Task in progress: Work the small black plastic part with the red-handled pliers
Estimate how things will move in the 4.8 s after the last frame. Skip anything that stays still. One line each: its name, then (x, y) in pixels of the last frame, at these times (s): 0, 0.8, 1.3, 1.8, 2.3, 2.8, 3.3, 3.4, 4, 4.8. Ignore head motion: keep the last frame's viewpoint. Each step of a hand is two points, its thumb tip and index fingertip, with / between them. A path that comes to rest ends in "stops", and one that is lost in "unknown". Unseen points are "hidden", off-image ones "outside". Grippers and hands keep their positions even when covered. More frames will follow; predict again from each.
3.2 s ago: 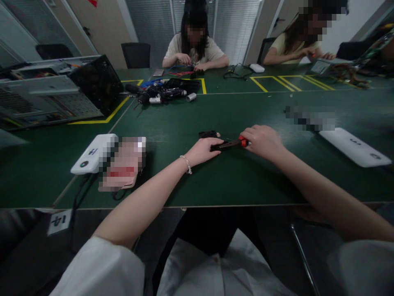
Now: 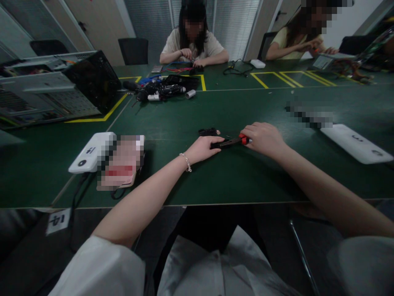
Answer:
red-handled pliers: (244, 139) (246, 137) (257, 130) (256, 129) (250, 129) (251, 127) (252, 126) (251, 126) (249, 127) (249, 128)
small black plastic part: (219, 144) (218, 144) (220, 144) (220, 144) (219, 145) (219, 145) (220, 143) (221, 143) (220, 145) (186, 124)
left hand: (219, 150)/(226, 141) (220, 150)/(226, 141) (220, 150)/(225, 140) (220, 150)/(225, 140) (222, 154)/(224, 138) (222, 153)/(225, 138) (220, 147)/(218, 133) (212, 137)/(210, 127) (223, 152)/(220, 145) (183, 126)/(184, 127)
right hand: (245, 139)/(242, 138) (246, 138)/(244, 136) (253, 134)/(253, 131) (253, 134)/(252, 131) (245, 134)/(247, 127) (246, 131)/(247, 125) (247, 130)/(246, 123) (247, 130)/(247, 124) (246, 131)/(244, 125) (245, 132)/(246, 128)

